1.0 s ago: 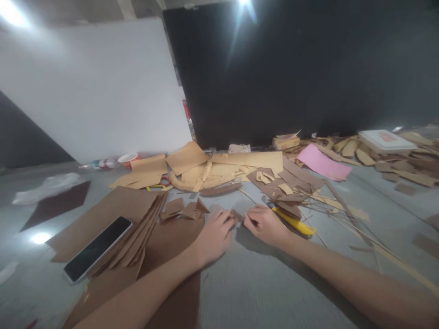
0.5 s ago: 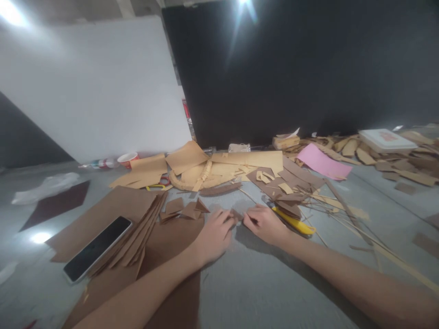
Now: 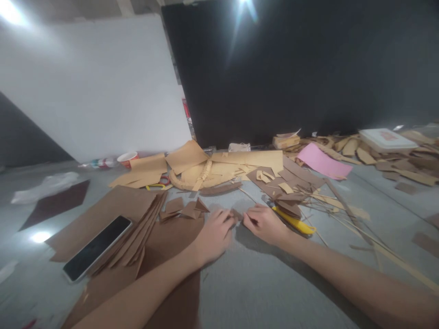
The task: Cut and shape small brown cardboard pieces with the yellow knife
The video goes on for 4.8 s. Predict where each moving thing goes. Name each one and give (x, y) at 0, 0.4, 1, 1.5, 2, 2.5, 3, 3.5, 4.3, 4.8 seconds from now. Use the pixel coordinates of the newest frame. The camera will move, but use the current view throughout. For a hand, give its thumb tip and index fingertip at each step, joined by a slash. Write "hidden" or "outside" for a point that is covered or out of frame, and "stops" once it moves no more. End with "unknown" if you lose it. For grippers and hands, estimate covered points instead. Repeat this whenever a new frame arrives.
right hand: (244, 214)/(254, 228) (245, 214)/(253, 228) (245, 214)/(254, 229) (245, 214)/(255, 229) (245, 214)/(254, 228) (245, 214)/(255, 227) (245, 214)/(255, 228) (245, 214)/(254, 228) (242, 217)/(247, 229) (242, 215)/(245, 225)

